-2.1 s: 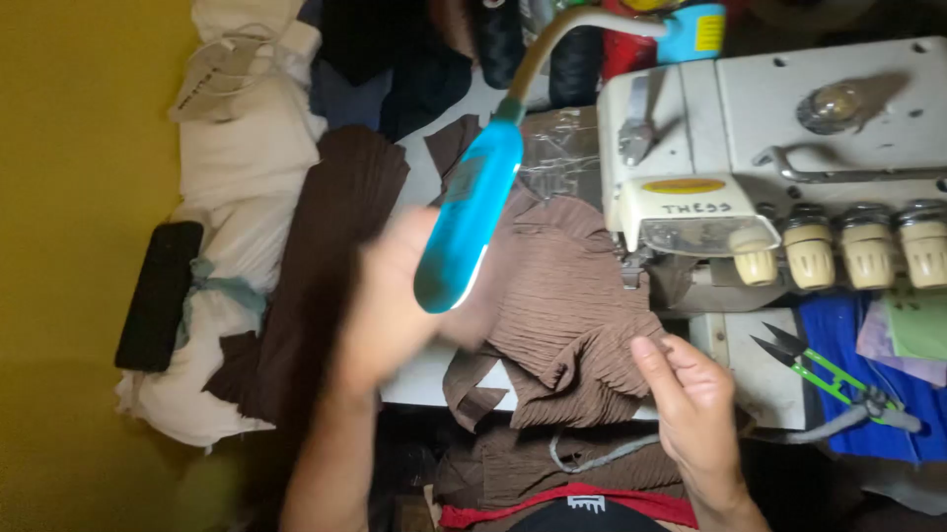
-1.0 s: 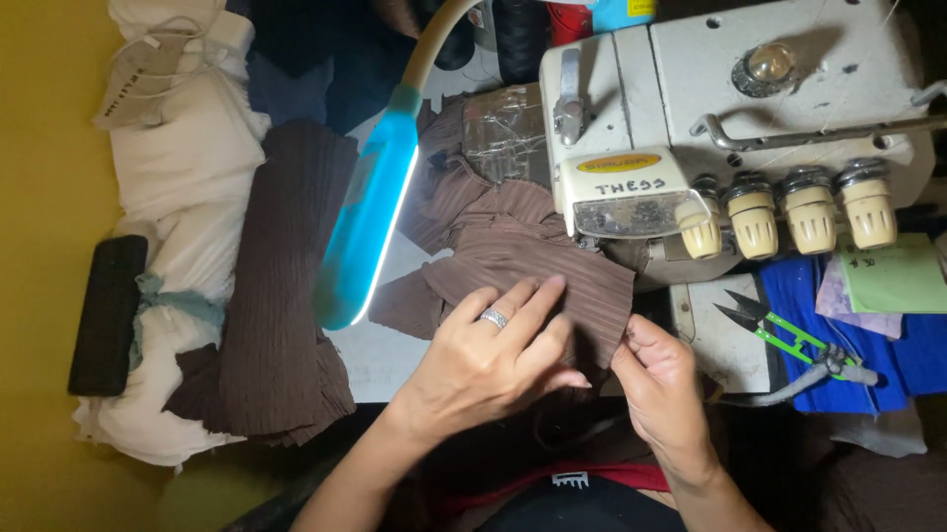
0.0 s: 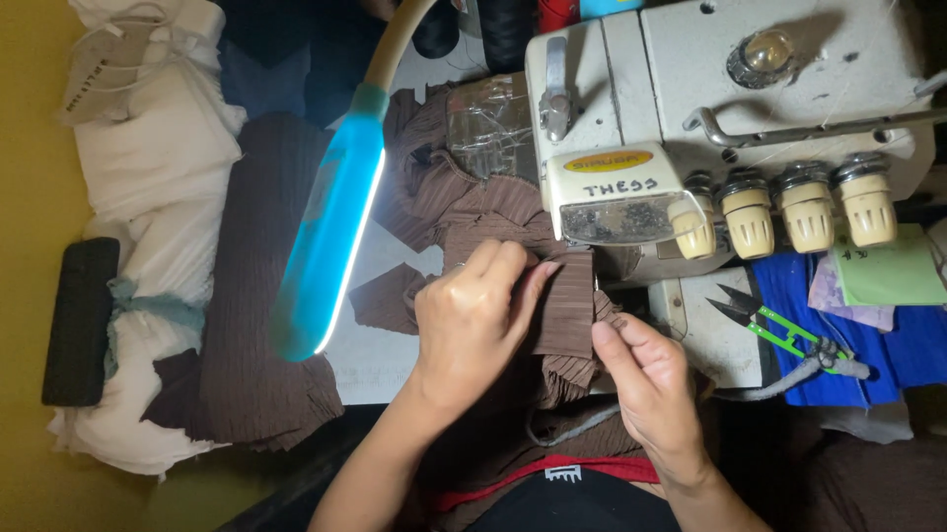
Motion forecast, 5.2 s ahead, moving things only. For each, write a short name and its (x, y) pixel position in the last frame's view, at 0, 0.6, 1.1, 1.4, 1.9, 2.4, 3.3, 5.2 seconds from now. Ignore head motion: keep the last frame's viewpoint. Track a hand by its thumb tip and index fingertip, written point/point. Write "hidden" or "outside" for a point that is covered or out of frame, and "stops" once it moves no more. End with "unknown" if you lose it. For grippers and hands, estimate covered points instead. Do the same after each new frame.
brown ribbed garment panel: (496, 214) (490, 215) (495, 214) (493, 206) (495, 209) (491, 205) (499, 255) (466, 210)
brown ribbed fabric strip: (547, 303) (546, 305) (521, 295) (511, 287) (515, 301) (509, 280) (517, 285) hidden
left hand: (547, 264)/(513, 284) (523, 290)/(521, 283) (550, 294)/(558, 279) (533, 321)/(564, 303) (568, 354)/(580, 327) (543, 337)/(553, 326) (286, 328)/(312, 286) (421, 251)/(422, 238)
right hand: (596, 330)/(575, 310) (576, 357)/(561, 357) (603, 321)/(594, 354) (595, 322)/(583, 351) (593, 349)/(587, 328) (586, 323)/(583, 347) (495, 394)/(515, 403) (781, 528)/outside

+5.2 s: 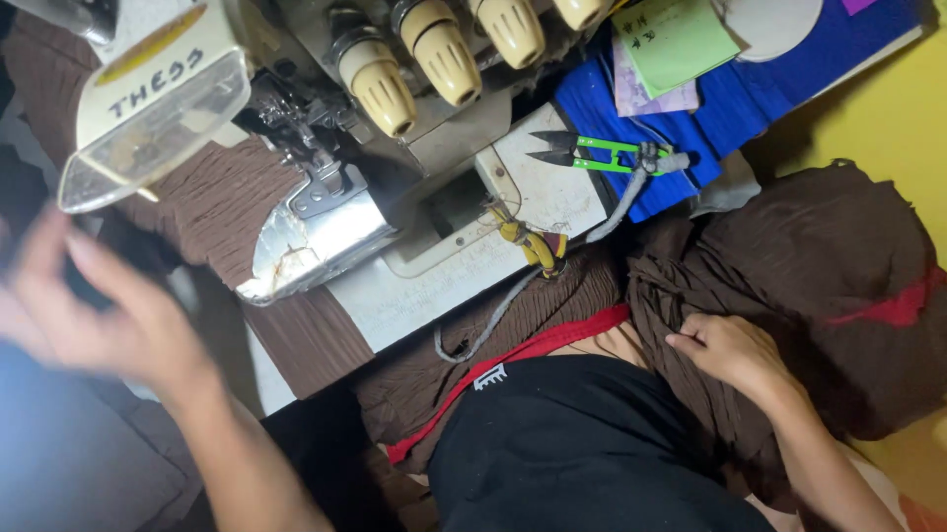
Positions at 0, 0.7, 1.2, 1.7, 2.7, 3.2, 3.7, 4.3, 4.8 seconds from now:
brown ribbed garment panel: (703, 355) (698, 361) (648, 460) (441, 466) (242, 298) (231, 296) (267, 294) (257, 296) (203, 247)
brown ribbed fabric strip: hidden hidden hidden hidden hidden hidden outside (17, 341) (303, 315)
left hand: (85, 277)/(82, 259) (395, 402)/(398, 382) (637, 521)/(665, 419) outside/(339, 498) (75, 361)/(115, 331) (288, 289)/(243, 218) outside outside (216, 303)/(219, 320)
right hand: (671, 336)/(691, 347) (684, 328)/(685, 328) (663, 497)/(653, 490) (657, 434)/(617, 410) (379, 297)/(385, 257) (378, 292)/(359, 251) (363, 254)/(395, 304) (372, 265)/(403, 305) (386, 276)/(383, 283)

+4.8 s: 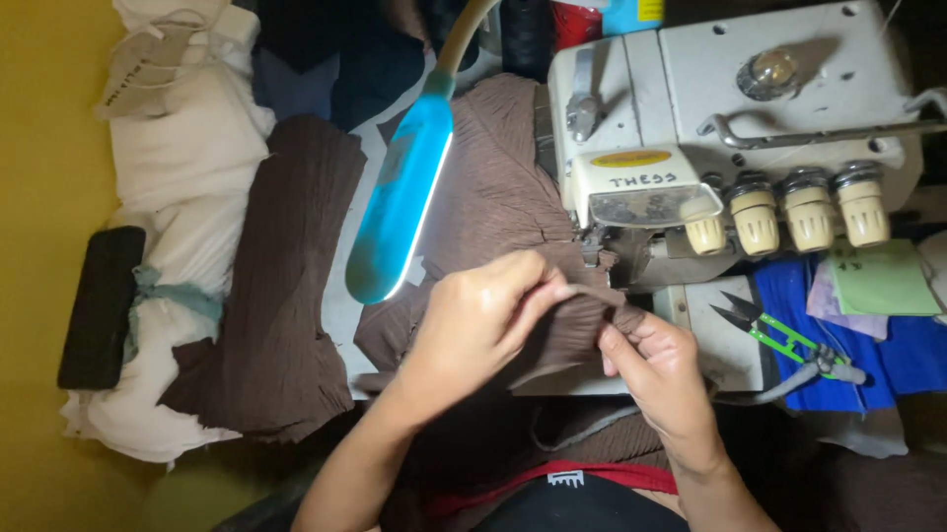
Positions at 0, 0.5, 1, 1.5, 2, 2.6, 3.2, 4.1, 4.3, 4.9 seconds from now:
brown ribbed garment panel: (488, 251) (466, 257) (454, 262) (450, 254) (461, 262) (463, 287) (457, 279) (462, 303) (463, 301) (476, 234)
brown ribbed fabric strip: (555, 325) (561, 304) (556, 300) (555, 298) (546, 295) (540, 285) (538, 286) (536, 289) (537, 286) (518, 213)
left hand: (563, 289)/(543, 300) (573, 266)/(533, 271) (574, 258)/(541, 259) (569, 250)/(540, 253) (568, 265)/(572, 254) (586, 308)/(606, 256) (551, 316)/(580, 298) (596, 357)/(600, 321) (601, 345)/(596, 320) (547, 283)/(567, 238)
right hand: (600, 329)/(590, 334) (645, 308)/(627, 369) (582, 331)/(583, 339) (595, 335)/(600, 354) (596, 337)/(608, 364) (618, 309)/(614, 350) (605, 326)/(608, 356) (628, 344)/(607, 366) (611, 330)/(609, 378) (605, 278)/(597, 331)

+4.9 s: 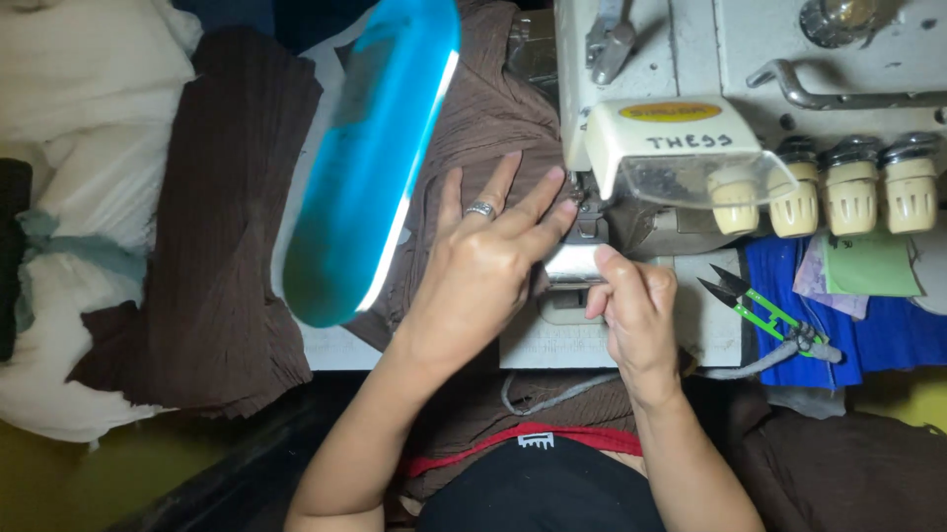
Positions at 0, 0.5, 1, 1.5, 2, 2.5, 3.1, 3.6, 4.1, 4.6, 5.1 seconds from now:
brown ribbed garment panel: (459, 192) (502, 249) (459, 217) (473, 314) (490, 299) (494, 339) (494, 262) (479, 255) (510, 278) (514, 281) (534, 325)
brown ribbed fabric strip: (511, 170) (492, 144) (492, 144) (492, 144) hidden hidden hidden hidden hidden hidden hidden
brown ribbed fabric strip: hidden hidden hidden hidden hidden hidden hidden hidden (232, 204) (207, 189) (517, 290)
left hand: (541, 256)/(570, 205) (462, 358)/(457, 258) (455, 301)/(405, 242) (547, 448)/(503, 470) (533, 424)/(547, 316) (492, 369)/(501, 360) (572, 320)/(585, 268) (571, 298)/(580, 237) (262, 87)/(225, 101) (80, 34)/(99, 89) (562, 278)/(556, 244)
right hand: (604, 251)/(591, 310) (497, 330)/(504, 332) (521, 351)/(517, 356) (461, 423)/(458, 340) (553, 356)/(526, 329) (523, 421)/(544, 386) (590, 319)/(603, 300) (614, 300)/(638, 282) (600, 293)/(598, 296) (597, 308)/(594, 294) (596, 315)/(589, 298)

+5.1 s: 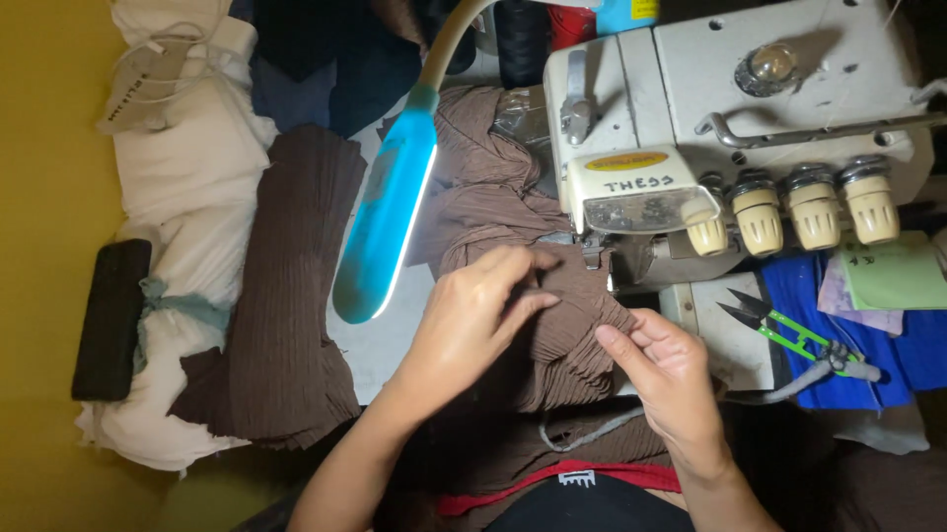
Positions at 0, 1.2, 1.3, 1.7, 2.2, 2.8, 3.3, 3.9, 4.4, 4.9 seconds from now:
brown ribbed garment panel: (547, 347) (540, 372) (546, 370) (542, 367) (530, 368) (549, 349) (501, 246) (494, 243) (483, 219) (487, 216)
brown ribbed fabric strip: (518, 310) (548, 310) (554, 309) (551, 298) (546, 311) (557, 301) (526, 297) (515, 295) (510, 282) (502, 194)
left hand: (555, 298)/(548, 270) (572, 273)/(556, 255) (577, 269)/(551, 267) (566, 259)/(535, 269) (560, 268)/(546, 269) (562, 251)/(535, 260) (559, 316)/(589, 299) (585, 341)/(600, 318) (562, 330)/(578, 309) (532, 265)/(538, 200)
right hand: (603, 334)/(596, 319) (606, 331)/(595, 311) (607, 332)/(595, 309) (605, 332)/(592, 311) (576, 335)/(583, 346) (606, 313)/(608, 316) (630, 311)/(614, 313) (608, 339)/(596, 330) (603, 319)/(598, 358) (602, 284)/(605, 334)

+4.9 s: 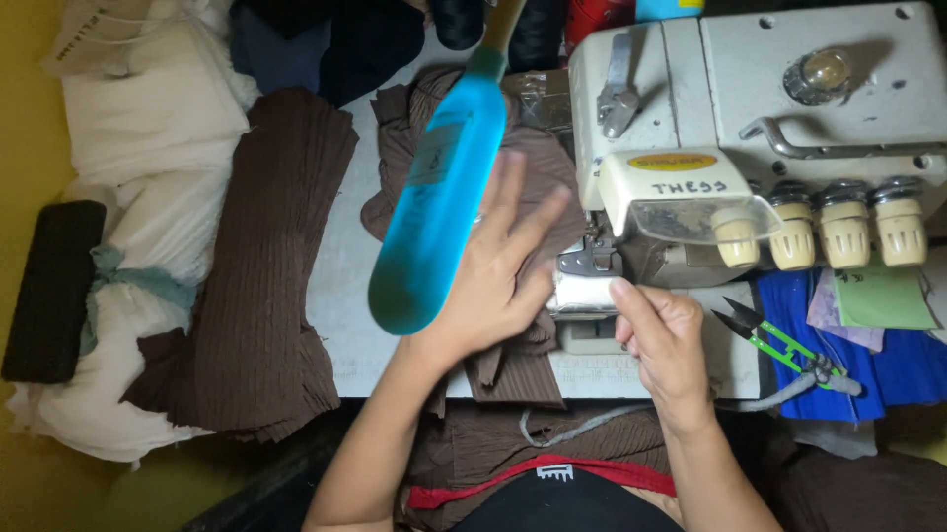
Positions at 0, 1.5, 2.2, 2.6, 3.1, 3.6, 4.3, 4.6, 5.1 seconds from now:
brown ribbed garment panel: (511, 207) (515, 149) (534, 233) (484, 180) stops
brown ribbed garment panel: hidden hidden outside outside outside (556, 436) (523, 507) (487, 437) (531, 301)
left hand: (550, 263)/(564, 195) (430, 174)/(423, 189) (469, 290)/(465, 292) (465, 343)/(466, 330) outside/(686, 493) (418, 385)/(462, 364) (551, 477)/(519, 464) (352, 371)/(381, 366) (616, 453)/(565, 331)
right hand: (617, 287)/(615, 339) (705, 456)/(689, 477) outside/(841, 524) outside (669, 529)/(644, 527) (648, 481)/(583, 395) (522, 471)/(516, 432) (567, 453)/(559, 435) (616, 336)/(597, 284)

